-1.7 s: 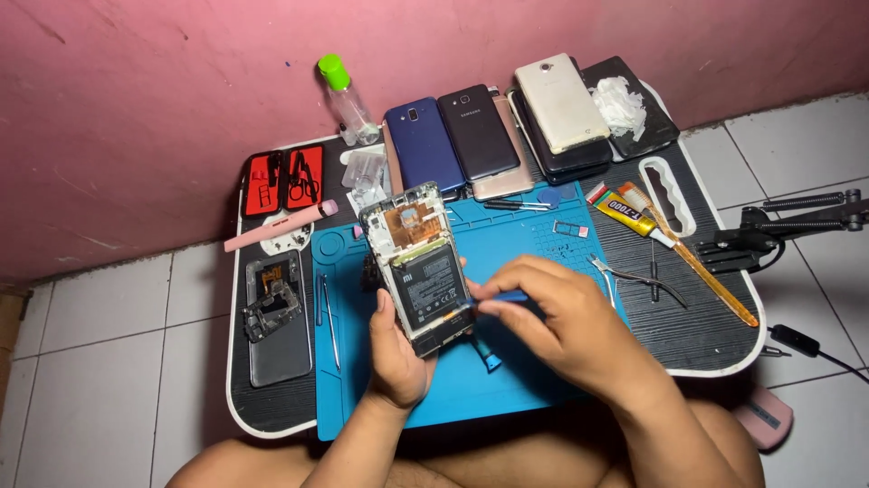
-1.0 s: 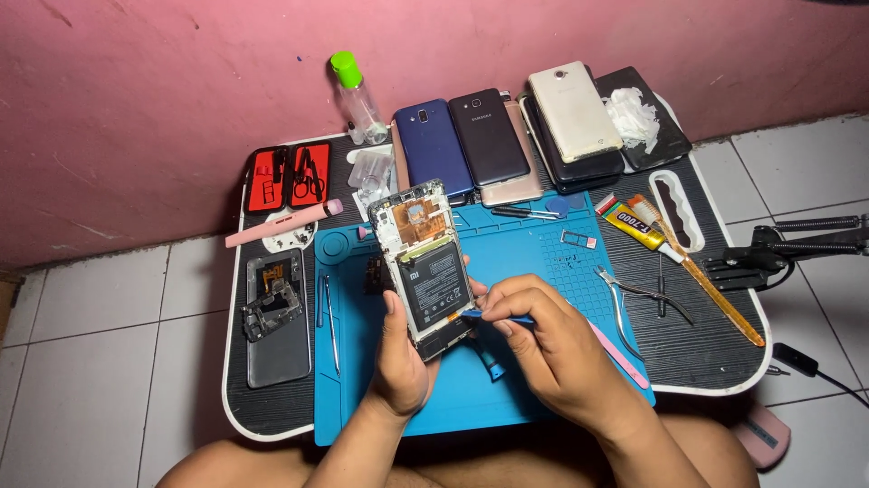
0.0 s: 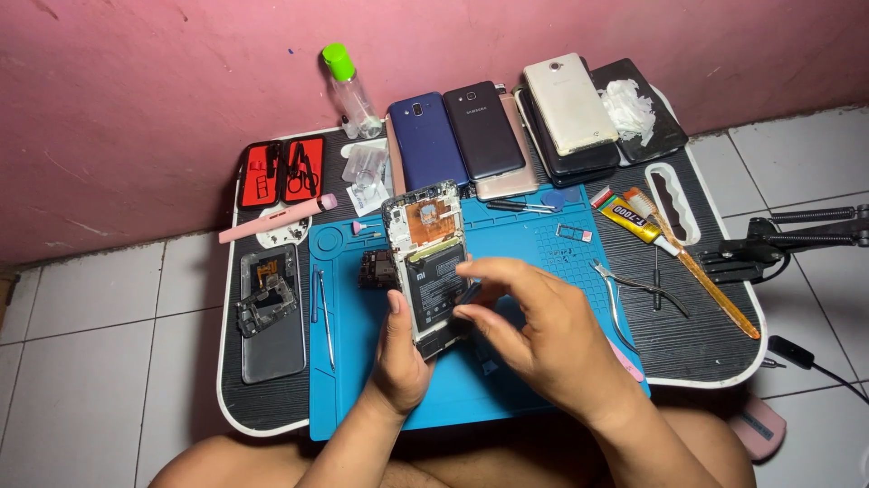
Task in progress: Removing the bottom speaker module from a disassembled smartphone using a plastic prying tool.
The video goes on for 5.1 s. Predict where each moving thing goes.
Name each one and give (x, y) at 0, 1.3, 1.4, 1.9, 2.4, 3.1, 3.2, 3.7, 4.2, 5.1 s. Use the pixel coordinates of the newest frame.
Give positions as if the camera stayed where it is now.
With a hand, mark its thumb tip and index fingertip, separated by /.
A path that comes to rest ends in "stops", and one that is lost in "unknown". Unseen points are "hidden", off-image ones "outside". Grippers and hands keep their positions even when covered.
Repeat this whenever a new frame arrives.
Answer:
disassembled smartphone with exposed battery: (432, 268) (407, 262) (403, 262) (390, 264) (382, 264) stops
blue plastic prying tool: hidden (523, 317) (515, 324) (490, 326) (480, 321) (502, 303) (503, 301) (471, 336) (485, 332) (455, 336)
black bottom speaker module: (441, 339) (451, 311) (451, 311) (452, 304) (443, 302) (438, 307) (440, 306) (415, 310) (435, 300) (440, 301)
left hand: (390, 291)/(447, 258) (440, 293)/(432, 238) (440, 292)/(431, 239) (441, 293)/(432, 244) (431, 290)/(438, 257) (430, 290)/(441, 260) (428, 290)/(441, 259) (382, 293)/(425, 265) (391, 288)/(414, 256) (418, 288)/(410, 251)
right hand: (461, 315)/(461, 269) (521, 323)/(520, 306) (510, 330)/(511, 317) (480, 329)/(487, 319) (475, 327)/(479, 315) (503, 300)/(498, 303) (504, 297)/(497, 304) (468, 335)/(471, 333) (484, 328)/(481, 330) (458, 350)/(471, 342)

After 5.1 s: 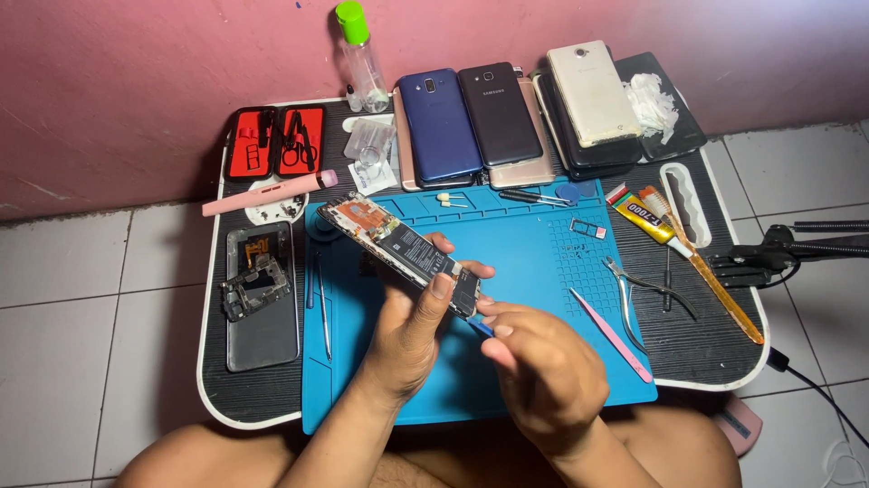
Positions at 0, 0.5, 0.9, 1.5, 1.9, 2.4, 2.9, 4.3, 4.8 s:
disassembled smartphone with exposed battery: (403, 253) (401, 264) (410, 266) stops
blue plastic prying tool: (486, 331) (483, 329) (489, 331) (486, 337) (479, 334) (474, 336) (474, 336) (491, 319) (490, 314)
left hand: (442, 277)/(430, 236) (454, 287)/(418, 222) (464, 313)/(416, 215) (442, 321)/(430, 224) (437, 318)/(428, 227) (437, 321)/(427, 231) stops
right hand: (490, 346)/(503, 338) (477, 353)/(493, 339) (491, 352)/(503, 337) (501, 357)/(503, 345) (484, 349)/(502, 352) (471, 352)/(490, 364) (473, 353)/(496, 368) (520, 321)/(511, 319) (509, 324)/(508, 316)

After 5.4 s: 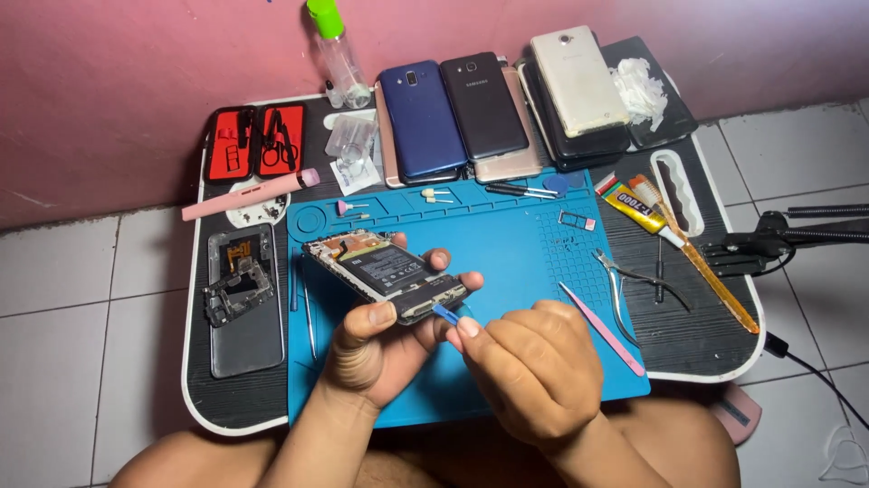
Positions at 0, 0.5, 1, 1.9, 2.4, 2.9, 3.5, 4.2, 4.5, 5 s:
disassembled smartphone with exposed battery: (384, 272) (392, 273) (391, 305) (363, 364) (372, 368) (403, 366) (357, 362) (365, 355) (379, 355) (372, 350)
blue plastic prying tool: (448, 316) (464, 309) (531, 272) (483, 318) (468, 327) (448, 315) (474, 313) (423, 287) (415, 285) (455, 274)
black bottom speaker module: (429, 294) (444, 296) (471, 294) (433, 297) (433, 299) (435, 292) (411, 292) (410, 278) (427, 276) (426, 283)
left hand: (390, 309)/(403, 241) (416, 312)/(412, 242) (478, 341)/(450, 257) (456, 335)/(368, 311) (453, 335)/(374, 315) (411, 314)/(393, 319) (442, 328)/(355, 321) (398, 311)/(361, 319) (365, 296)/(423, 235) (452, 314)/(370, 312)
right hand: (458, 335)/(467, 329) (477, 324)/(483, 312) (542, 286)/(538, 268) (502, 319)/(491, 315) (491, 334)/(479, 321) (468, 340)/(459, 318) (464, 322)/(469, 316) (440, 310)/(438, 289) (423, 313)/(423, 304) (473, 301)/(460, 290)

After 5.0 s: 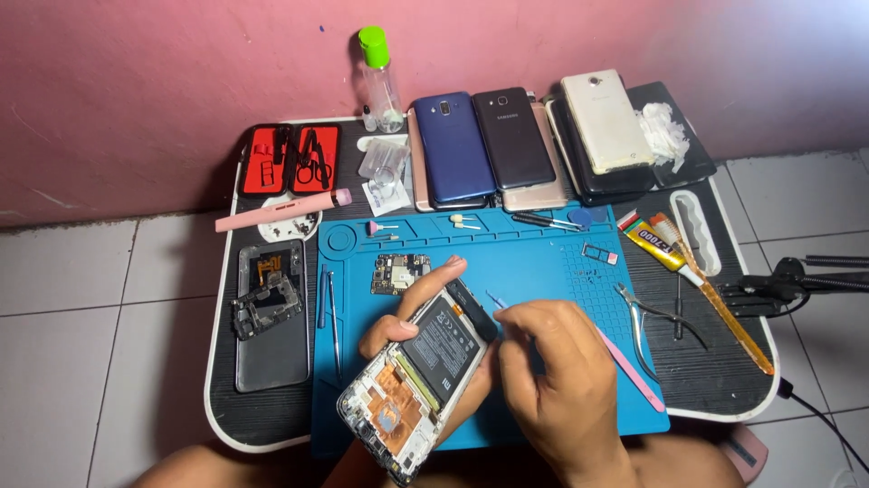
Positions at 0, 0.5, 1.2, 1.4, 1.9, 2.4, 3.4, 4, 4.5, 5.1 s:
disassembled smartphone with exposed battery: (420, 373) (422, 371) (435, 351) (437, 353) (438, 354) (434, 345) (374, 293) (365, 293) stops
blue plastic prying tool: (498, 302) (493, 292) (517, 282) (516, 285) (515, 286) (522, 285) hidden (554, 298) (561, 304) (523, 311)
black bottom speaker module: (474, 310) (474, 308) (497, 282) (496, 286) (495, 289) (501, 288) (489, 293) (525, 285) (528, 291) (521, 283)
left hand: (495, 341)/(422, 336) (486, 329)/(423, 332) (506, 316)/(443, 313) (507, 327)/(447, 313) (505, 320)/(444, 317) (511, 327)/(440, 307) (409, 291)/(377, 255) (304, 285)/(382, 216) (309, 282)/(385, 215) (304, 291)/(390, 215)
right hand: (515, 329)/(503, 318) (498, 323)/(500, 312) (502, 307)/(507, 292) (503, 307)/(506, 296) (503, 305)/(512, 302) (506, 307)/(521, 306) (490, 324)/(514, 289) (547, 305)/(551, 316) (554, 306)/(559, 319) (527, 312)/(522, 289)

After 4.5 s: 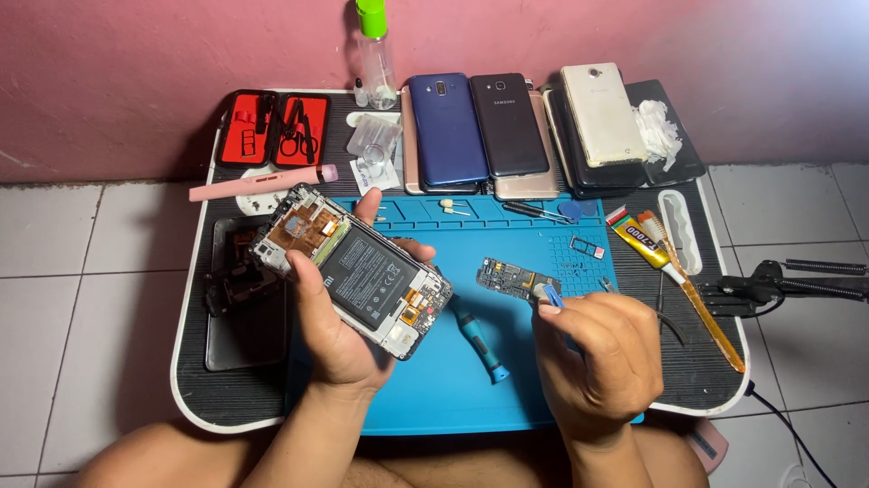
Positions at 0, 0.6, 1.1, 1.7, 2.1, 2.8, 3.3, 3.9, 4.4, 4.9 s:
disassembled smartphone with exposed battery: (353, 270) (350, 267) (339, 269) (356, 265) (363, 269) (359, 264) (361, 251) (376, 250) (381, 252) (385, 253)
blue plastic prying tool: (553, 296) (512, 301) (483, 305) (483, 305) (483, 305) (483, 305) (469, 286) (493, 299) (485, 308) (471, 313)
left hand: (290, 259)/(375, 193) (284, 268)/(380, 194) (244, 284)/(376, 197) (269, 256)/(410, 202) (275, 253)/(417, 203) (275, 255)/(387, 199) (281, 249)/(381, 199) (292, 249)/(394, 201) (301, 254)/(404, 213) (308, 257)/(413, 221)
right hand: (545, 297)/(550, 311) (516, 303)/(513, 279) (482, 337)/(493, 356) (462, 343)/(482, 365) (503, 344)/(498, 361) (510, 333)/(512, 321) (485, 298)/(476, 285) (494, 302)/(490, 295) (491, 309)/(488, 302) (471, 318)/(470, 312)

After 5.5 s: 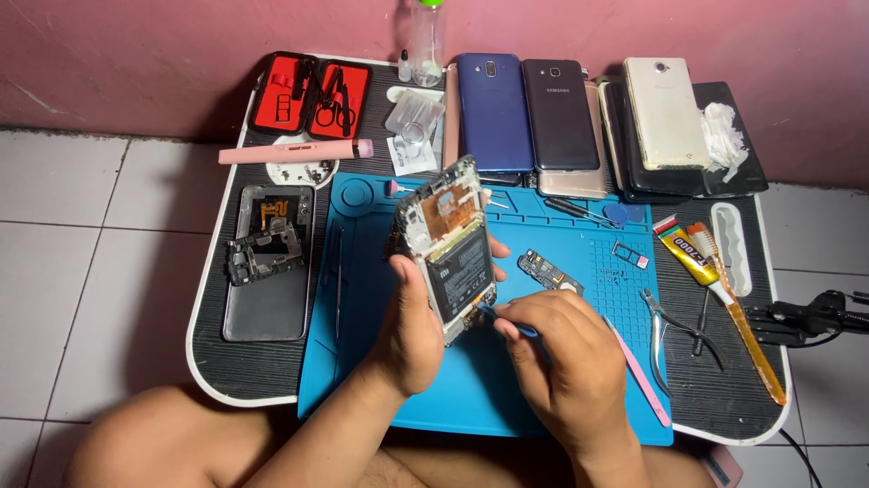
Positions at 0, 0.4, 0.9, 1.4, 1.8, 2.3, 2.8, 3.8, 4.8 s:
disassembled smartphone with exposed battery: (451, 258) (454, 260) (424, 247) (444, 307) (508, 328) (507, 335) (509, 329) (512, 335) (513, 340)
blue plastic prying tool: (511, 321) (495, 316) (552, 318) (579, 276) (608, 223) (623, 265) (584, 285) (598, 278) (593, 273)
left hand: (391, 264)/(483, 224) (393, 267)/(492, 231) (445, 280)/(429, 187) (502, 351)/(382, 226) (433, 261)/(502, 229) (501, 286)/(552, 276) (489, 272)/(544, 281) (496, 275)/(552, 302) (503, 279)/(558, 301)
right hand: (503, 327)/(500, 318) (505, 321)/(505, 320) (558, 326)/(549, 310) (559, 282)/(553, 264) (576, 254)/(587, 234) (649, 274)/(620, 250) (593, 290)/(576, 277) (611, 279)/(583, 272) (614, 264)/(585, 266)

